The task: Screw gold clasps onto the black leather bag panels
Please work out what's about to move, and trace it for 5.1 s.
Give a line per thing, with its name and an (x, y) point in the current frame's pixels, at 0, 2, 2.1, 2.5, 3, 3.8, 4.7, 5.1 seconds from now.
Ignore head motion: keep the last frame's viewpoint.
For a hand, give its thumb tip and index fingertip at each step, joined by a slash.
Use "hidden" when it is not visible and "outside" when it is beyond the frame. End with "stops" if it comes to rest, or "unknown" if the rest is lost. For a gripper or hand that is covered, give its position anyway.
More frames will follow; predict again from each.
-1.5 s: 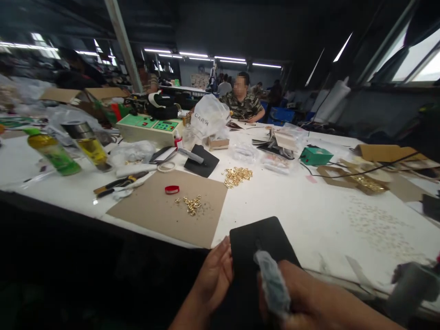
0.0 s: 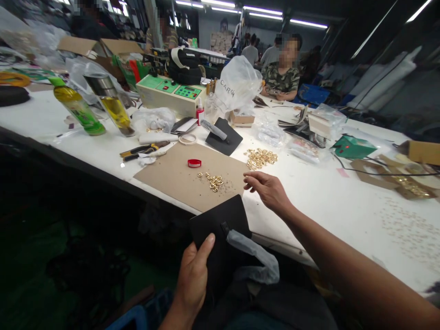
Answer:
black leather bag panel with beige back and wrapped handle: (223, 247) (380, 321) (360, 319) outside outside (303, 290) (304, 267) (309, 260)
gold clasp: (245, 175) (376, 301) (396, 326) outside outside hidden hidden hidden
right hand: (246, 179)/(242, 179) outside/(410, 319) outside outside outside (309, 234)/(309, 236) (400, 236)/(395, 229) (402, 235)/(397, 233)

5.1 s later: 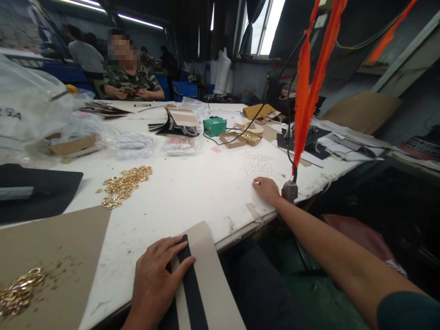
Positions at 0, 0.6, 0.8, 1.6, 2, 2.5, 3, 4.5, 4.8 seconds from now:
black leather bag panel with beige back and wrapped handle: (199, 284) (200, 280) (200, 282) outside outside outside stops
gray electric screwdriver: (289, 192) (289, 192) (289, 192) (289, 192) (289, 192) (289, 192) (289, 192) (195, 215) (190, 217)
small flat-head screw: hidden hidden hidden hidden hidden hidden (188, 255) (186, 256) (163, 268)
left hand: (190, 256)/(187, 245) (190, 256)/(187, 244) (191, 256)/(187, 244) (193, 264)/(187, 251) (193, 263)/(186, 253) (189, 264)/(188, 249) stops
right hand: (255, 183)/(254, 182) (252, 190)/(251, 193) (247, 200)/(248, 203) (203, 245)/(204, 248) (188, 257)/(187, 261) (190, 256)/(191, 258) (235, 234)/(235, 230) (163, 233)/(178, 234) (160, 239)/(174, 243)

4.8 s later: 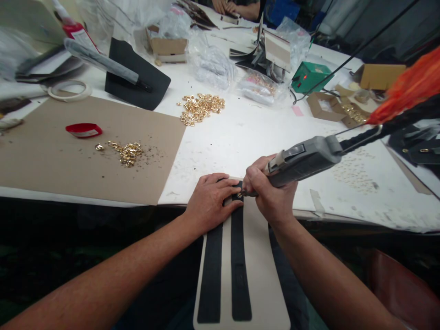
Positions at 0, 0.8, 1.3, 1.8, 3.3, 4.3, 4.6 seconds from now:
black leather bag panel with beige back and wrapped handle: (241, 258) (239, 258) (238, 257) (237, 241) (174, 249) (194, 251) (213, 250)
gray electric screwdriver: (299, 162) (286, 160) (341, 178) (349, 219) stops
gold clasp: hidden hidden hidden hidden hidden (219, 227) (227, 236)
left hand: (241, 203)/(243, 193) (239, 200)/(241, 193) (239, 205)/(242, 193) (236, 207)/(242, 195) (158, 246)/(174, 234) (184, 246)/(187, 223) (211, 254)/(211, 227)
right hand: (248, 167)/(255, 178) (238, 175)/(248, 178) (310, 177)/(302, 174) (339, 232)/(355, 213) (127, 157)/(134, 154) (225, 228)/(222, 229) (224, 241)/(226, 239)

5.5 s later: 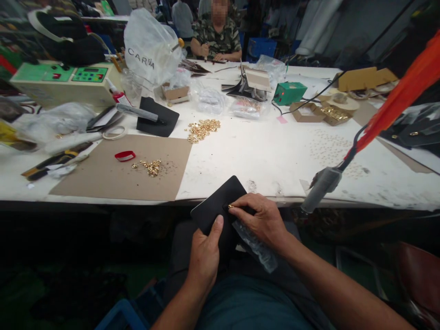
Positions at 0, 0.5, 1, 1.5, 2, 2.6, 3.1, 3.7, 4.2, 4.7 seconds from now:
black leather bag panel with beige back and wrapped handle: (221, 222) (224, 219) (225, 216) (219, 226) (243, 251) (273, 250) (236, 217) (242, 229) (248, 207) (247, 198)
gold clasp: (230, 207) (233, 210) (232, 209) (224, 214) (254, 249) (262, 239) hidden hidden hidden hidden
left hand: (221, 217)/(219, 206) (224, 219)/(223, 210) (226, 222)/(231, 216) (229, 261)/(228, 218) (242, 250)/(225, 232) (254, 248)/(256, 246) (233, 200)/(229, 189) (236, 193)/(237, 183) (242, 188)/(238, 180) (240, 190)/(237, 180)
right hand: (231, 208)/(231, 209) (235, 210)/(236, 214) (233, 210)/(235, 211) (230, 260)/(229, 218) (271, 266)/(260, 247) (274, 250)/(260, 244) (237, 192)/(240, 200) (239, 186)/(238, 187) (330, 189)/(323, 196) (349, 171)/(345, 171)

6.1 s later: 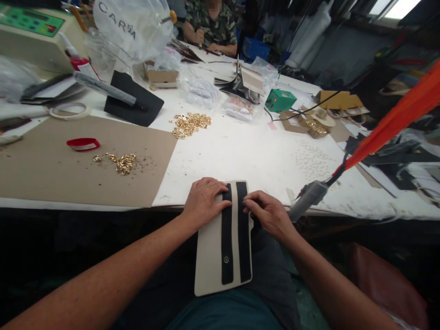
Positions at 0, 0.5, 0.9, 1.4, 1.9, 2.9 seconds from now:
gray electric screwdriver: (307, 200) (307, 200) (307, 200) (307, 200) hidden (262, 166)
right hand: (247, 202)/(246, 205) (229, 195)/(229, 198) (230, 193)/(230, 196) (304, 213)/(316, 210) unknown

